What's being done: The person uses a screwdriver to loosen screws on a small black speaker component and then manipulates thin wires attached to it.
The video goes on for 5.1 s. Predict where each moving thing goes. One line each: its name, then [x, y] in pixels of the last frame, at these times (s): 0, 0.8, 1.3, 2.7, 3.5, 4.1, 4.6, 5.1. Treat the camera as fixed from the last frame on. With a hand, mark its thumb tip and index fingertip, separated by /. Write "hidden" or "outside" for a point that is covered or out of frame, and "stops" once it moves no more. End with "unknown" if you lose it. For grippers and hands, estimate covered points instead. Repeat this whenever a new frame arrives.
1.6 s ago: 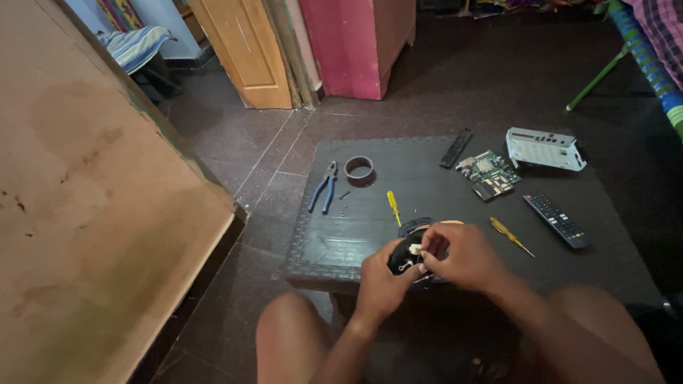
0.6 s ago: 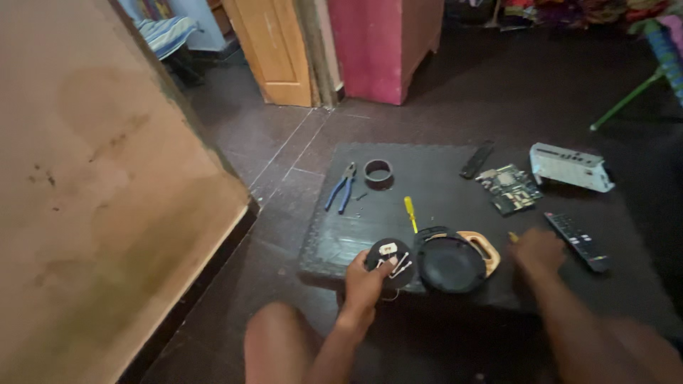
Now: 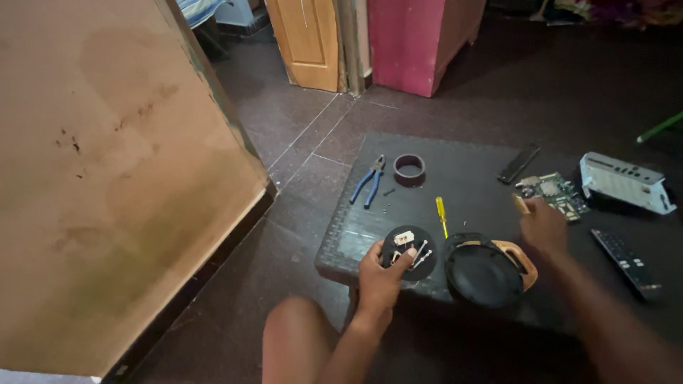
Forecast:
round black speaker component with wires: [409, 253] [414, 239] [405, 237] [394, 224] [430, 242] [440, 251] [437, 247] [442, 244]
amber-handled screwdriver: [523, 207] [416, 198] [403, 195] [390, 195] [493, 222] [477, 249] [484, 240] [488, 239]
left hand: [414, 252]/[406, 241] [424, 245]/[409, 233] [412, 244]/[398, 234] [405, 233]/[388, 224] [442, 255]/[425, 239] [452, 261]/[437, 255] [450, 259]/[433, 254] [460, 256]/[438, 250]
right hand: [525, 212]/[523, 202] [411, 215]/[414, 207] [401, 211]/[398, 209] [382, 206]/[393, 210] [467, 231]/[473, 238] [450, 248]/[456, 238] [449, 242]/[453, 241] [457, 245]/[459, 248]

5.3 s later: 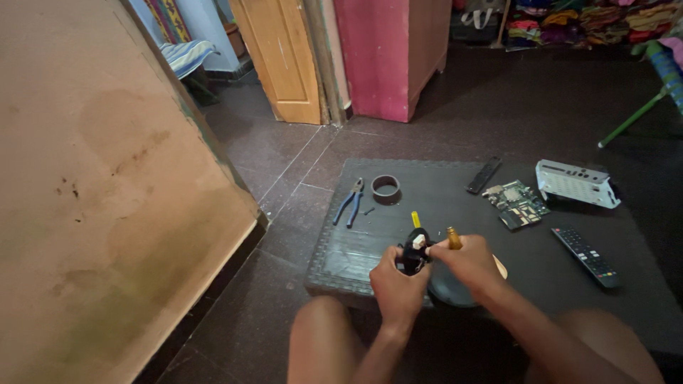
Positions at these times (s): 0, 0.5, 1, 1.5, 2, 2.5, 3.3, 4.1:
round black speaker component with wires: [415, 252] [414, 251] [408, 272] [412, 284] [425, 291] [447, 297] [453, 307] [446, 292]
amber-handled screwdriver: [455, 241] [449, 247] [488, 265] [510, 255] [506, 257] [528, 282] stops
left hand: [429, 259]/[412, 258] [423, 257]/[407, 251] [418, 282]/[408, 272] [416, 296]/[408, 285] [430, 300]/[422, 287] [449, 307]/[446, 290] [453, 315]/[454, 291] [456, 310]/[445, 275]
right hand: [431, 251]/[433, 252] [430, 258]/[435, 260] [473, 252]/[449, 249] [494, 251]/[478, 243] [501, 260]/[513, 274] [504, 242]/[500, 239] [467, 289]/[459, 284] [453, 293]/[451, 285]

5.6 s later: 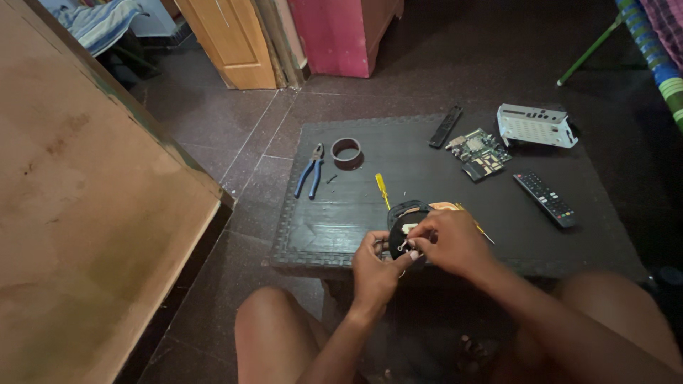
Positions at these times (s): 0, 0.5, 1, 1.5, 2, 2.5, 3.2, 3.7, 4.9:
round black speaker component with wires: [408, 241] [409, 247] [415, 253] [423, 265] [420, 272] [417, 273] [415, 273] [417, 270] [411, 236]
amber-handled screwdriver: [481, 230] [481, 230] [479, 219] [496, 186] [470, 179] [433, 208] [421, 211] [417, 215] [407, 224]
left hand: [416, 253]/[396, 236] [403, 253]/[396, 236] [401, 251]/[389, 220] [403, 253]/[418, 225] [406, 254]/[426, 239] [400, 255]/[421, 240] [400, 256]/[418, 240] [403, 252]/[417, 235] [408, 238]/[397, 215]
right hand: [414, 242]/[410, 236] [478, 198]/[479, 196] [472, 230]/[472, 213] [494, 202]/[498, 195] [460, 198]/[475, 142] [437, 212]/[435, 177] [432, 214]/[426, 179] [427, 221]/[418, 185] [423, 223]/[415, 192]

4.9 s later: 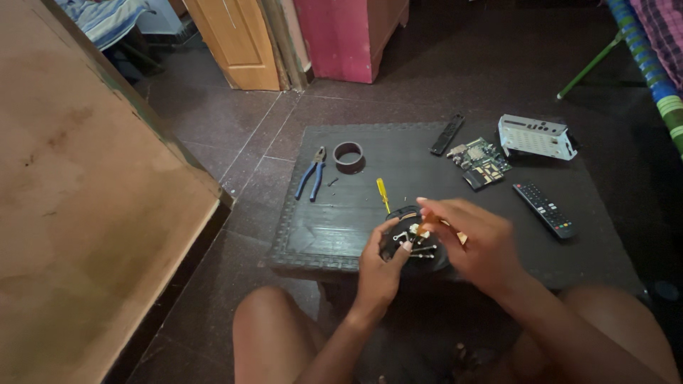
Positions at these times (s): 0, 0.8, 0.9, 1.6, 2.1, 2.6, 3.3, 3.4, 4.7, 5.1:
round black speaker component with wires: [412, 241] [406, 237] [405, 239] [407, 240] [407, 238] [411, 239] [405, 241] [404, 240] [397, 238] [394, 236]
left hand: [410, 243]/[399, 220] [405, 244]/[390, 216] [406, 245]/[391, 217] [408, 246]/[394, 218] [408, 246]/[395, 217] [410, 247]/[397, 219] [408, 248]/[394, 218] [405, 248]/[392, 220] [397, 250]/[381, 220] [394, 246]/[380, 219]
right hand: [427, 228]/[420, 197] [422, 229]/[426, 206] [419, 229]/[419, 209] [422, 225]/[420, 202] [429, 236]/[433, 218] [428, 226]/[420, 198] [420, 235]/[411, 210] [420, 234]/[406, 212] [424, 234]/[417, 210] [423, 236]/[414, 219]

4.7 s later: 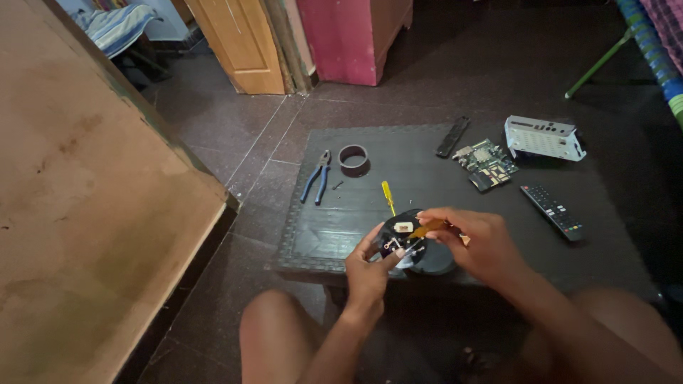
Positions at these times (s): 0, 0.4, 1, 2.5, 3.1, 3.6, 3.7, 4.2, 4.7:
round black speaker component with wires: [402, 241] [400, 239] [397, 238] [387, 238] [317, 231] [314, 238] [304, 233] [325, 204] [334, 209]
amber-handled screwdriver: [427, 228] [421, 232] [419, 232] [399, 225] [418, 167] [373, 168] [363, 176] hidden hidden
left hand: [403, 253]/[386, 223] [400, 249]/[385, 222] [398, 247]/[385, 226] [394, 252]/[379, 231] [317, 235]/[310, 230] [323, 233]/[311, 231] [313, 228]/[303, 228] [331, 203]/[315, 197] [340, 207]/[327, 205]
right hand: [429, 237]/[422, 212] [429, 239]/[419, 222] [428, 239]/[417, 221] [395, 225]/[407, 213] [406, 161]/[406, 173] [360, 172]/[361, 176] [353, 180]/[354, 180] [335, 201]/[335, 187] [340, 201]/[345, 197]

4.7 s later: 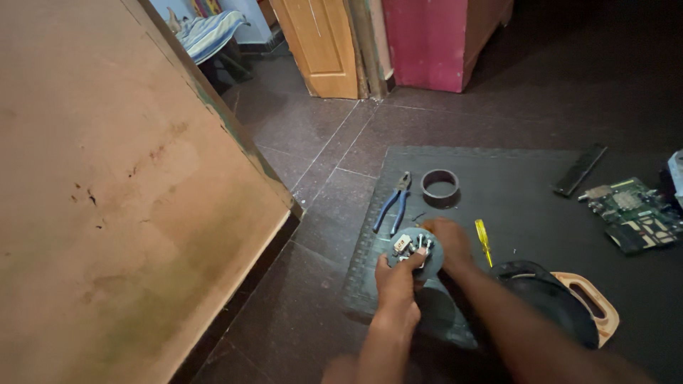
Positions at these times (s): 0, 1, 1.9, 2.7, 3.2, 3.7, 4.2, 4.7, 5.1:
round black speaker component with wires: [414, 253] [483, 303] [530, 382] outside outside outside outside outside outside
amber-handled screwdriver: hidden [612, 327] [656, 374] outside outside outside outside outside outside
left hand: [423, 253]/[405, 245] [510, 318]/[473, 278] outside/[510, 354] outside/[519, 369] outside/[522, 376] outside/[528, 377] outside/[532, 376] outside/[529, 359] outside/[530, 359]
right hand: [418, 239]/[423, 234] [551, 304]/[549, 305] [591, 353]/[585, 345] outside/[557, 377] outside/[549, 371] outside/[554, 374] [565, 383]/[560, 376] outside outside

